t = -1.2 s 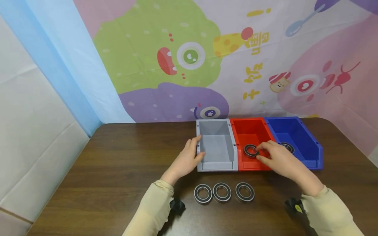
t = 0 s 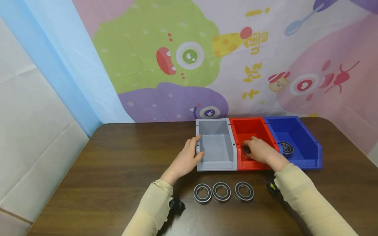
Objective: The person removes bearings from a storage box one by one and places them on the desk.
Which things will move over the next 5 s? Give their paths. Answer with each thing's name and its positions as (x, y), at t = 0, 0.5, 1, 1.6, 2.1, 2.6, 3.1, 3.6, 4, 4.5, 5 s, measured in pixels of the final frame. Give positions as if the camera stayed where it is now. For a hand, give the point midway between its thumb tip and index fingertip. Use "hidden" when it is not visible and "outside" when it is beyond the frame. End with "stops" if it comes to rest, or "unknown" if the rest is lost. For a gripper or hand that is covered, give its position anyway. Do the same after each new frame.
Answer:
steel ball bearing with black seal: (250, 150) (250, 150) (250, 151) (249, 151) (249, 147) (252, 147) (255, 154) (260, 165) (264, 179) (262, 188) (262, 190)
right hand: (239, 150) (239, 150) (239, 148) (239, 149) (238, 145) (241, 145) (243, 152) (247, 163) (250, 176) (250, 185) (250, 189)

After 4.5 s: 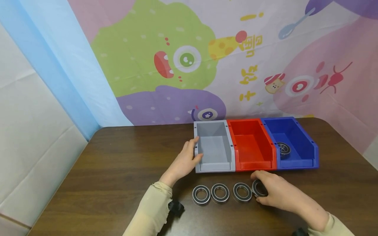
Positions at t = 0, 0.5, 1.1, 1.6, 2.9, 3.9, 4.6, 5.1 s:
right hand: (248, 186) (248, 189) (248, 190) (247, 188) (277, 147) (270, 146) stops

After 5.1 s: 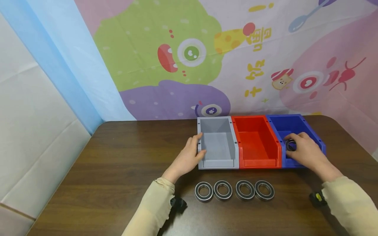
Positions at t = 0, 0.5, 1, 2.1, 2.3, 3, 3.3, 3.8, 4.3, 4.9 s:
steel ball bearing with black seal: (292, 145) (299, 147) (302, 151) (292, 186) (289, 187) (286, 189) stops
right hand: (278, 144) (283, 146) (285, 150) (275, 185) (273, 186) (270, 188) (269, 189) (270, 189) (270, 189) (288, 157)

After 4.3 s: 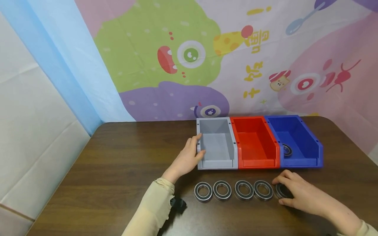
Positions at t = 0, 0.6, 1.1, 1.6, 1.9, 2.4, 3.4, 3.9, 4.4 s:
steel ball bearing with black seal: (286, 150) (286, 150) (286, 150) (286, 149) (286, 149) (286, 149) (294, 146) (300, 160) (300, 180)
right hand: (268, 189) (286, 157) (276, 147) (272, 146) (273, 146) (273, 146) (281, 145) (285, 159) (284, 178)

